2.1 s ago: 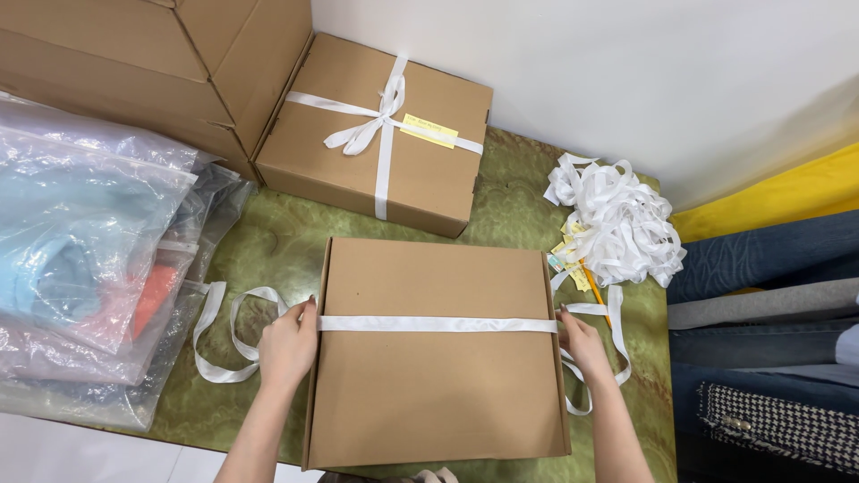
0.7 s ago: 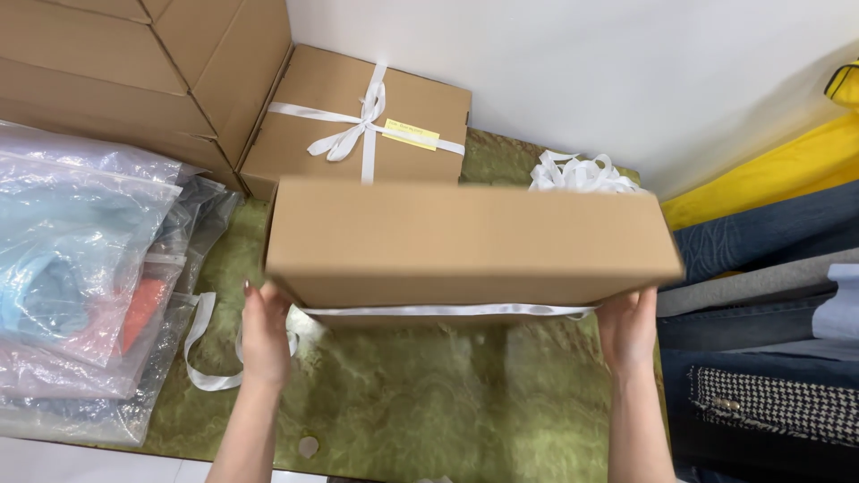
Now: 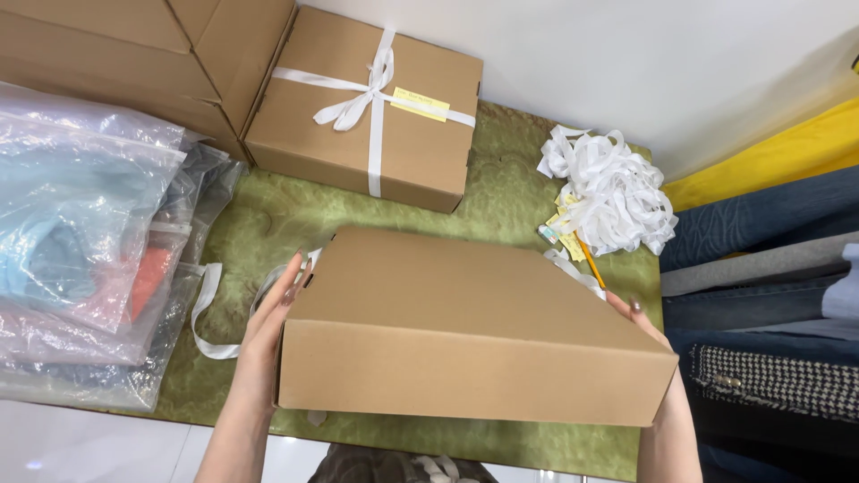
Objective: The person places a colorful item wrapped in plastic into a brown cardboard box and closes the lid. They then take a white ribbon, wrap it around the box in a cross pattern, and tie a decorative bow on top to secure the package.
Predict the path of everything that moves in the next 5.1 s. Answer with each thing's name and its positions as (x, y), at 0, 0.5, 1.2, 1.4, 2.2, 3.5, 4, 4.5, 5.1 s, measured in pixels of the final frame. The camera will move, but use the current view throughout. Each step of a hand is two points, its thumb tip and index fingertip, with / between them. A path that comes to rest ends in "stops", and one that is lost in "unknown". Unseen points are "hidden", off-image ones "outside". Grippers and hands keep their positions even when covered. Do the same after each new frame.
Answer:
plain brown cardboard box: (470, 329) (452, 331) (441, 338) stops
long white ribbon: (215, 349) (254, 339) (322, 292) (313, 306) (310, 244) (384, 319) (420, 305) (383, 296) (370, 313)
left hand: (293, 298)/(299, 255) (316, 318)/(314, 284) (315, 296)/(308, 274) (313, 283)/(318, 262) (296, 180)/(325, 157) (551, 119)/(554, 75) (374, 276)/(371, 241) (337, 300)/(321, 297) (311, 318)/(297, 323)
right hand: (627, 297)/(608, 286) (577, 349)/(591, 323) (590, 318)/(594, 310) (610, 307)/(611, 303) (638, 164)/(626, 155) (402, 234)/(383, 267) (666, 199)/(655, 232) (588, 75)/(576, 107) (348, 307)/(316, 329)

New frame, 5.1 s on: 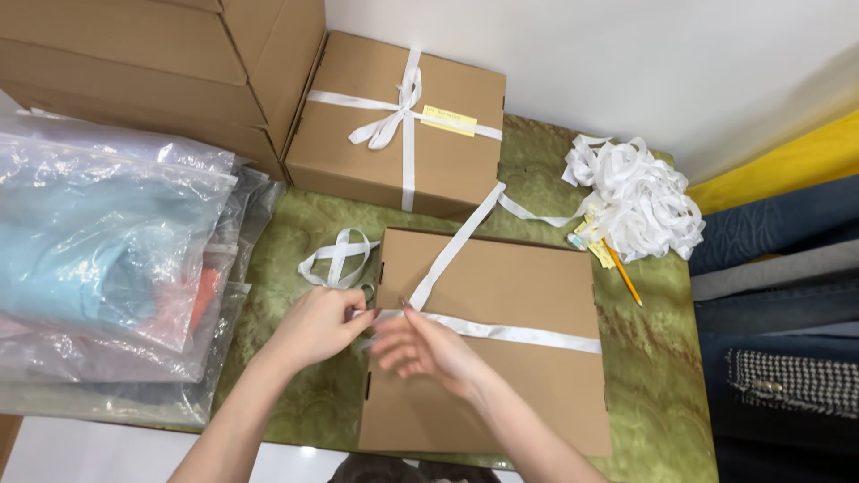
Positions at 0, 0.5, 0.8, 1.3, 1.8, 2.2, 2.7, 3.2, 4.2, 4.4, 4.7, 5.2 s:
plain brown cardboard box: (486, 341) (486, 341) (486, 341) (486, 341) (486, 341) (486, 341) (479, 340) (474, 323) (509, 388) (525, 410) (536, 393) (536, 393)
long white ribbon: (427, 314) (429, 307) (450, 322) (454, 326) (468, 321) (471, 333) (480, 343) (505, 348) (559, 401) (575, 412) (583, 411) (580, 397)
left hand: (373, 320)/(360, 326) (322, 402)/(306, 414) (253, 435)/(243, 453) outside outside (316, 448)/(316, 441) (434, 285)/(435, 266) (480, 241)/(480, 209) (469, 331)/(444, 325) (479, 346)/(448, 348) (483, 298)/(500, 283) (483, 310)/(468, 314)
right hand: (406, 309)/(373, 331) (434, 287)/(420, 290) (463, 281)/(459, 291) (465, 325)/(459, 325) (477, 353)/(466, 343) (475, 354)/(472, 346) (503, 388)/(501, 380) (549, 422)/(548, 424) (624, 442)/(624, 450) (645, 441)/(644, 449) (647, 438)/(650, 451) (649, 429)/(651, 442)

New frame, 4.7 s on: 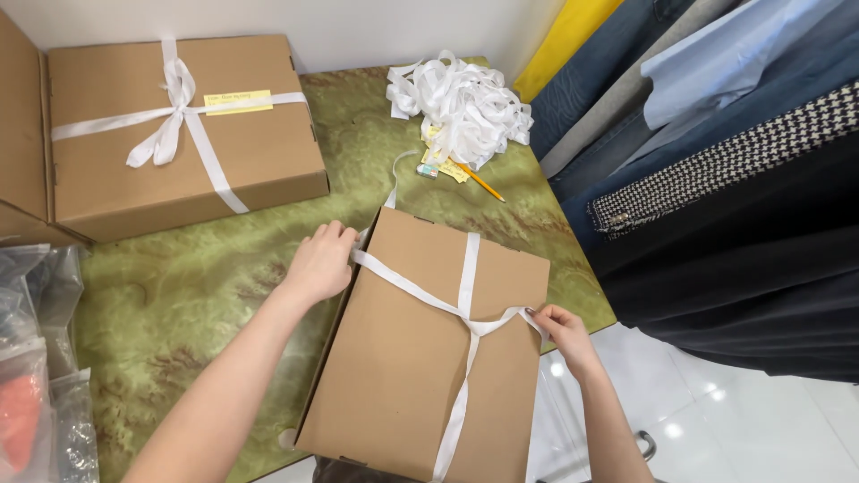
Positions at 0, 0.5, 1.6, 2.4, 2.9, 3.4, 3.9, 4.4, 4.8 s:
plain brown cardboard box: (427, 346) (427, 346) (427, 346) (427, 346) (427, 346) (427, 346) (427, 346) (427, 346) (428, 321)
long white ribbon: (470, 322) (461, 311) (393, 306) (426, 304) (433, 308) (445, 300) stops
left hand: (341, 268)/(351, 245) (337, 280)/(327, 290) (218, 229)/(211, 262) (252, 251)/(246, 274) (269, 278)/(252, 274) (341, 288)/(325, 270) (341, 286)/(326, 280) (341, 283)/(328, 289) (344, 279)/(336, 286)
right hand: (531, 316)/(536, 325) (532, 307)/(537, 317) (562, 299)/(570, 308) (607, 308)/(621, 320) (567, 284)/(573, 275) (544, 339)/(545, 318) (531, 348)/(528, 347) (529, 309)/(527, 308) (528, 301)/(524, 302)

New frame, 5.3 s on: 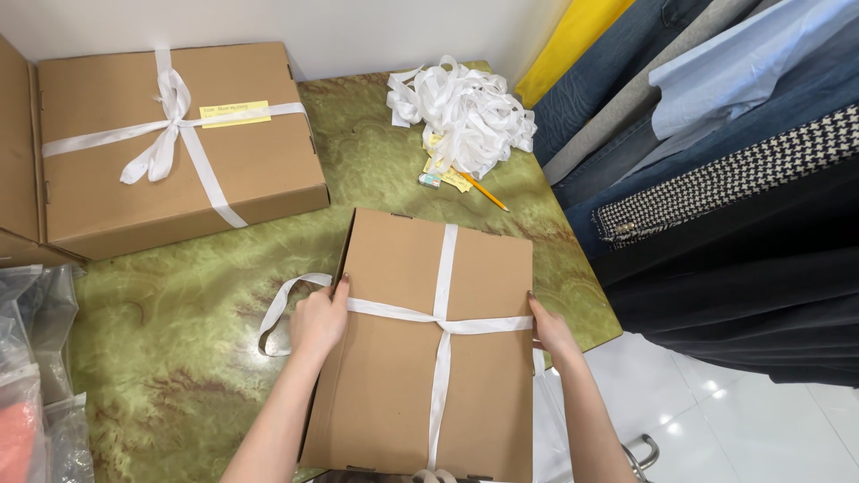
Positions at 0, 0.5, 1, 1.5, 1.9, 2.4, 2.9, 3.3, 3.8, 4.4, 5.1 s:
plain brown cardboard box: (427, 343) (431, 332) (454, 230) (407, 322) (371, 339) stops
long white ribbon: (443, 323) (445, 315) (505, 233) (438, 305) (436, 309) (411, 334) (381, 339) (374, 333) (395, 315) (396, 314) (409, 310)
left hand: (347, 278)/(337, 295) (354, 255)/(346, 288) (258, 236)/(305, 212) (300, 323)/(309, 295) (320, 300)/(311, 278) (219, 231)/(214, 204) (161, 215)/(160, 179) (135, 167)/(133, 116) (96, 77)/(96, 14) (24, 47)/outside outside
right hand: (521, 289)/(525, 315) (521, 262)/(521, 290) (629, 236)/(576, 212) (566, 325)/(536, 301) (579, 300)/(552, 277) (577, 112)/(554, 103) outside outside (443, 16)/(423, 3) (455, 84)/(439, 72) (470, 96)/(450, 87)

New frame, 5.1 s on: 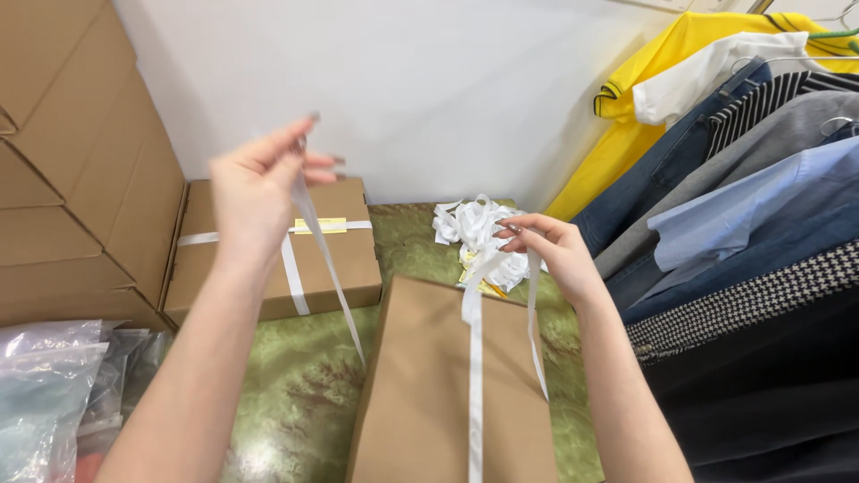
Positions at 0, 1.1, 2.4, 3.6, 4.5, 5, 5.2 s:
long white ribbon: (475, 376) (462, 373) (464, 366) (464, 417) (465, 413) (460, 419) (456, 424)
left hand: (306, 156)/(316, 118) (367, 177)/(396, 156) (472, 311)/(479, 285) (311, 423)/(304, 437) (399, 402)/(404, 384) (425, 425)/(421, 442) (439, 432)/(436, 448)
right hand: (518, 232)/(504, 225) (515, 188)/(504, 180) (523, 343)/(491, 354) (536, 388)/(516, 410) (486, 383)/(473, 416) (466, 398)/(460, 433) (460, 403)/(454, 419)

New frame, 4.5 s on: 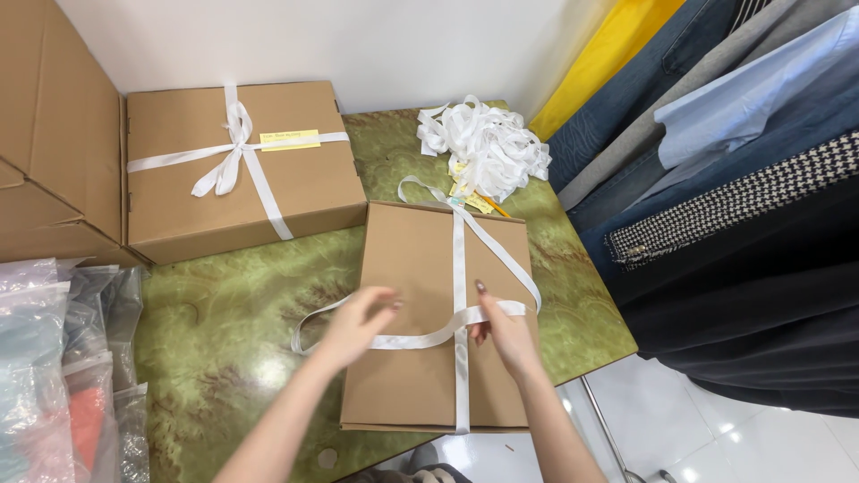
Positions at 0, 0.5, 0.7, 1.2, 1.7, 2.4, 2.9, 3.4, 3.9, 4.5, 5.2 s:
left hand: (394, 313)/(396, 296) (421, 333)/(418, 348) (435, 338)/(433, 352) (419, 329)/(420, 338) (438, 327)/(440, 330) (476, 316)/(474, 329) (467, 324)/(463, 336) (423, 319)/(429, 301) (397, 306)/(379, 274) (397, 305)/(351, 272) (389, 298)/(360, 297)
right hand: (481, 289)/(469, 321) (461, 305)/(456, 338) (455, 310)/(450, 325) (452, 345)/(463, 343) (463, 331)/(466, 341) (495, 326)/(485, 335) (518, 330)/(519, 327) (654, 344)/(651, 348) (487, 328)/(493, 312) (505, 331)/(508, 332) (510, 331)/(512, 334)

